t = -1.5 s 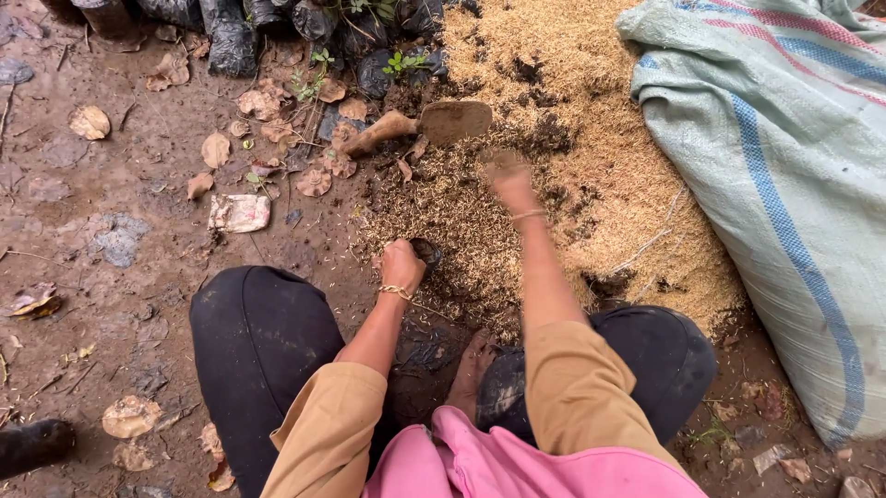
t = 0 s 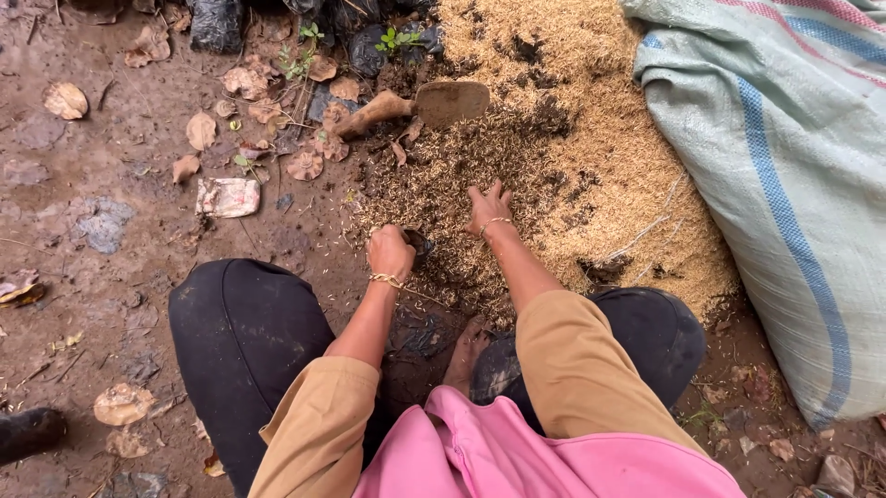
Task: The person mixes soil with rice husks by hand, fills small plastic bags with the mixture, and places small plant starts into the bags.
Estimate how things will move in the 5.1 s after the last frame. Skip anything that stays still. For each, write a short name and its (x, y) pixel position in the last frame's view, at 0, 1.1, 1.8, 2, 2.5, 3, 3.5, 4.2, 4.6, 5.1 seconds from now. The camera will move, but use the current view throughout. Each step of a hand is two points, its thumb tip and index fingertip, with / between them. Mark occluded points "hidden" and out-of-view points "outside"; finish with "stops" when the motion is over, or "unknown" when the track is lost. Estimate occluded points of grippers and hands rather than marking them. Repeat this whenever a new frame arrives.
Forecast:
small black plastic planting bag: (417, 246) (399, 236) (404, 253) (407, 248) (408, 242) (405, 257) (408, 255) (405, 242) stops
left hand: (399, 248)/(408, 244) (403, 252)/(409, 239) (409, 253)/(406, 235) (403, 243)/(411, 230) (414, 230)/(403, 221) (405, 265)/(400, 236) (416, 256)/(407, 235) (404, 241)/(404, 229) (390, 216)/(388, 223) (401, 212)/(393, 227)
right hand: (465, 230)/(471, 200) (411, 245)/(404, 239) (417, 247)/(428, 251) (439, 226)/(443, 229) (481, 217)/(487, 205) (436, 254)/(444, 212) (457, 236)/(450, 224) (408, 220)/(411, 209) (419, 230)/(410, 214) (422, 246)/(419, 236)

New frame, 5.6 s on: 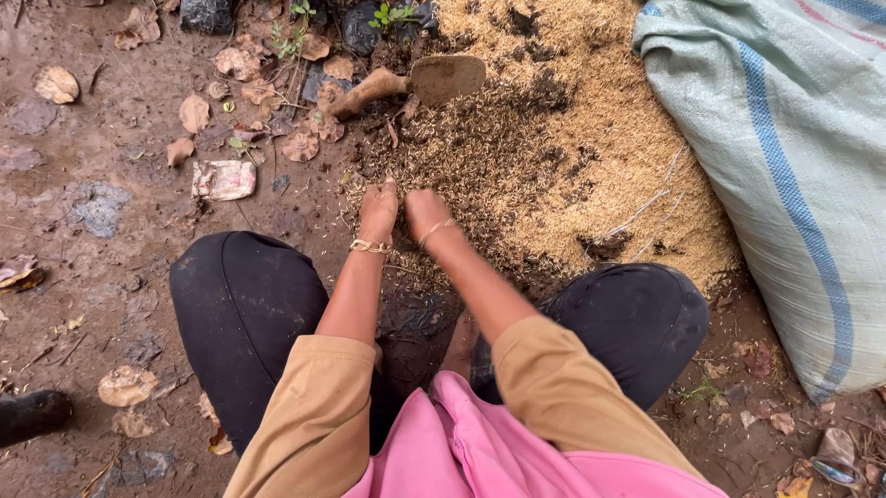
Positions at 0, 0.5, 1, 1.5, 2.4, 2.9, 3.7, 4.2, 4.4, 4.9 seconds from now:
small black plastic planting bag: (401, 221) (405, 224) (405, 218) (405, 218) (416, 228) (412, 210) (406, 177) outside outside (25, 378)
left hand: (396, 183)/(391, 194) (409, 223)/(405, 202) (396, 213)/(387, 198) (402, 200)/(396, 195) (413, 223)/(408, 213) (418, 219)/(404, 194) (405, 184)/(392, 158) (26, 250)/outside outside (16, 354)/outside
right hand: (416, 221)/(408, 216) (448, 202)/(450, 185) (405, 220)/(399, 205) (411, 208)/(403, 202) (443, 224)/(450, 198) (416, 207)/(408, 204) (443, 207)/(479, 175) (444, 208)/(489, 171) stops

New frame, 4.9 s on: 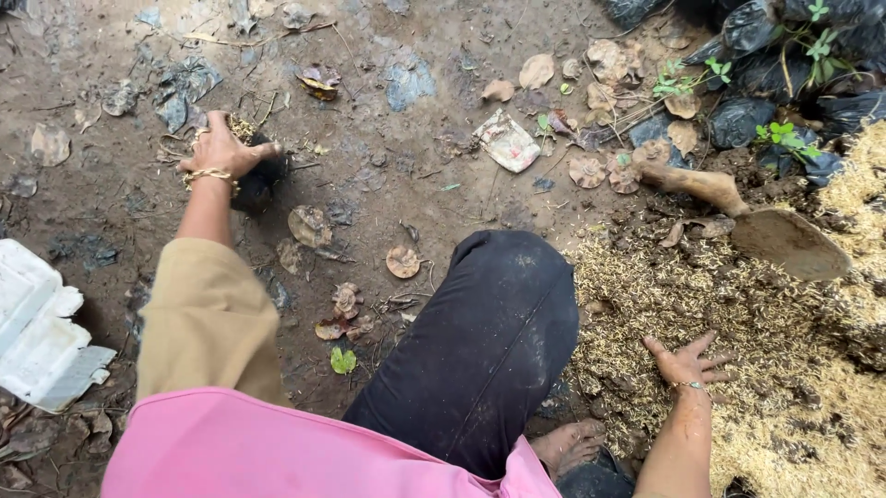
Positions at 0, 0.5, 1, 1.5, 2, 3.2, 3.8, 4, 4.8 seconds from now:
wooden-handled trowel: (741, 214) (741, 214) (754, 215) (718, 269) outside (831, 221) stops
flat muddy empty plastic bag: (653, 136) (653, 136) (653, 136) (678, 135) (731, 67) (824, 403) (855, 405) (843, 412) (773, 299)
left hand: (277, 143)/(225, 118) (285, 86)/(253, 75) (635, 147)/(644, 139) (666, 163)/(690, 136) (719, 65)/(718, 61) (779, 368)/(801, 366) (840, 370)/(839, 380) (844, 369)/(841, 375) (621, 121)/(608, 115)
right hand: (647, 332)/(717, 334) (666, 335)/(718, 339) (725, 196)/(725, 203) (702, 266)/(695, 252) (859, 220)/(868, 193) (845, 418)/(871, 400) (858, 396)/(859, 406) (885, 401)/(871, 402) (750, 310)/(752, 295)

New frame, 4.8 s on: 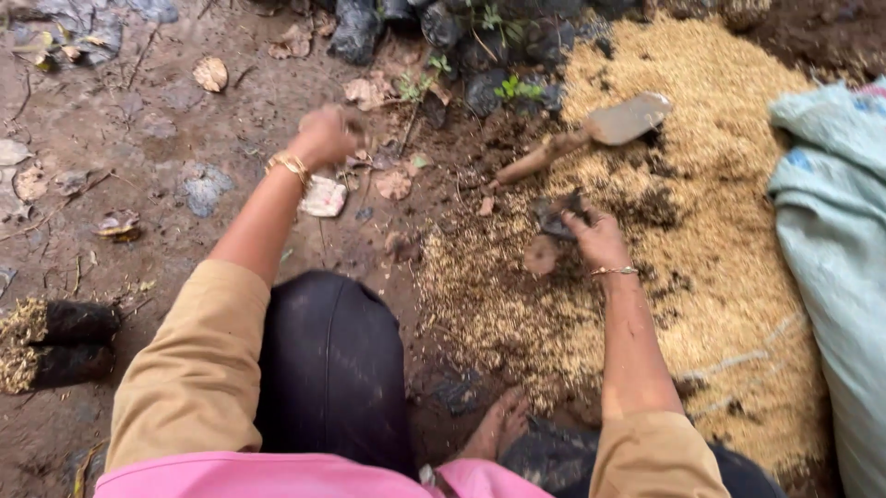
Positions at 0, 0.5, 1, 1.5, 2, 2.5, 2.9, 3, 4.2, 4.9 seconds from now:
flat muddy empty plastic bag: (559, 216) (394, 229) (411, 124) (360, 94) (368, 114) (376, 133) (424, 120) (426, 142) hidden (398, 207)
crumpled white wrapper: (323, 196) (324, 199) (320, 127) (345, 145) (326, 138) (291, 152) (298, 168) (325, 173) (309, 140) (363, 155)
bunch of dry brown leaves: (378, 138) (378, 138) (378, 138) (367, 93) (382, 159) (388, 127) (424, 114) (425, 140) (348, 184) (396, 183)
left hand: (371, 143)/(362, 142) (325, 216)/(318, 194) (324, 137)/(314, 113) (342, 165)/(338, 141) (321, 158)/(305, 119) (293, 177)/(274, 148) (290, 177)/(276, 165) (316, 179)/(307, 164) (298, 155)/(300, 143) (373, 187)/(368, 169)
right hand: (555, 233)/(556, 220) (402, 244)/(392, 219) (411, 142)/(416, 123) (345, 83)/(370, 61) (379, 172)/(375, 149) (388, 150)/(393, 92) (402, 119)/(415, 109) (419, 158)/(426, 142) (342, 201)/(336, 175) (371, 197)/(382, 187)

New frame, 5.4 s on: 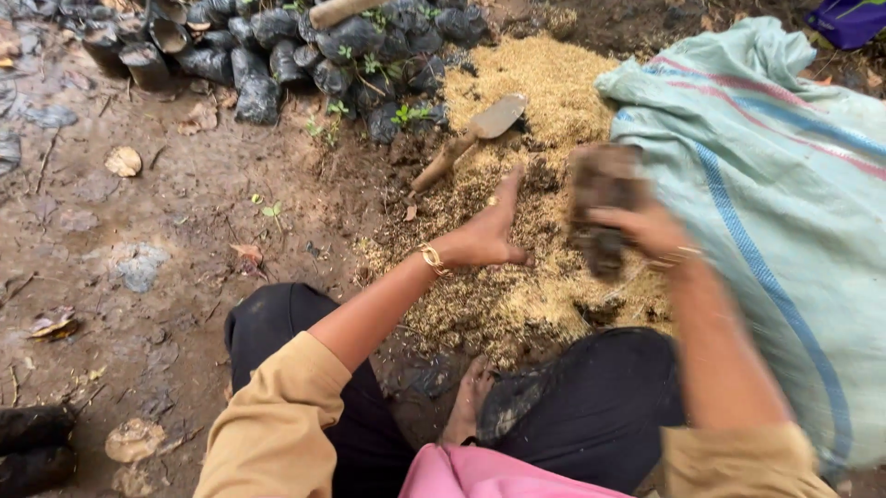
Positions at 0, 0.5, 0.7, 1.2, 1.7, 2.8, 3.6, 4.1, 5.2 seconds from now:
soil-filled black seedling bag: (352, 39) (352, 39) (352, 39) (352, 39) (348, 22) (455, 227) (471, 230) (454, 242) (456, 294)
small green plant sprig: hidden hidden hidden hidden hidden hidden (476, 204) (470, 212) (465, 270)
left hand: (522, 256)/(510, 152) (399, 229)/(407, 189) (333, 211)/(333, 185) (298, 204)/(254, 166) (302, 209)/(259, 172) (458, 280)/(449, 196) (488, 265)/(459, 207) (464, 257)/(455, 224) (450, 313)/(436, 281)

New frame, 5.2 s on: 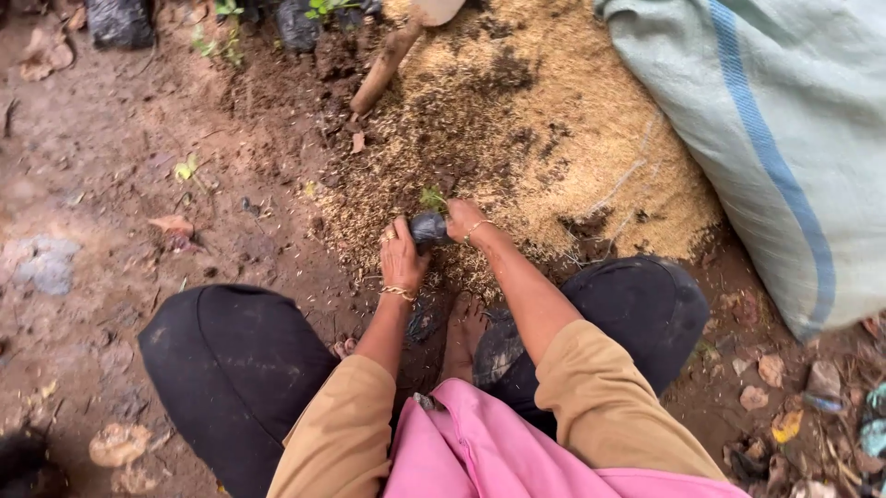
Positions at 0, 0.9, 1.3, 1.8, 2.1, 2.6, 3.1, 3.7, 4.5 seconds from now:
soil-filled black seedling bag: (428, 230) (397, 214) (421, 206) (405, 189) (380, 251) (370, 239) (374, 252) (375, 255) (314, 228)
small green plant sprig: (433, 199) (470, 148) (681, 214) (687, 300) (691, 355) stops
left hand: (424, 254)/(401, 221) (400, 239)/(377, 208) (425, 225)/(409, 208) (402, 225)/(386, 176) (370, 242)/(365, 235) (375, 260)/(371, 229) (368, 253)/(367, 237) (359, 259)/(354, 254) (294, 244)/(294, 232)
right hand: (445, 225)/(446, 222) (470, 177)/(479, 174) (686, 237)/(695, 230) (417, 241)/(394, 156) (379, 230)/(372, 226) (372, 264)/(362, 226) (380, 240)/(376, 234) (420, 203)/(441, 157) (349, 199)/(349, 178)

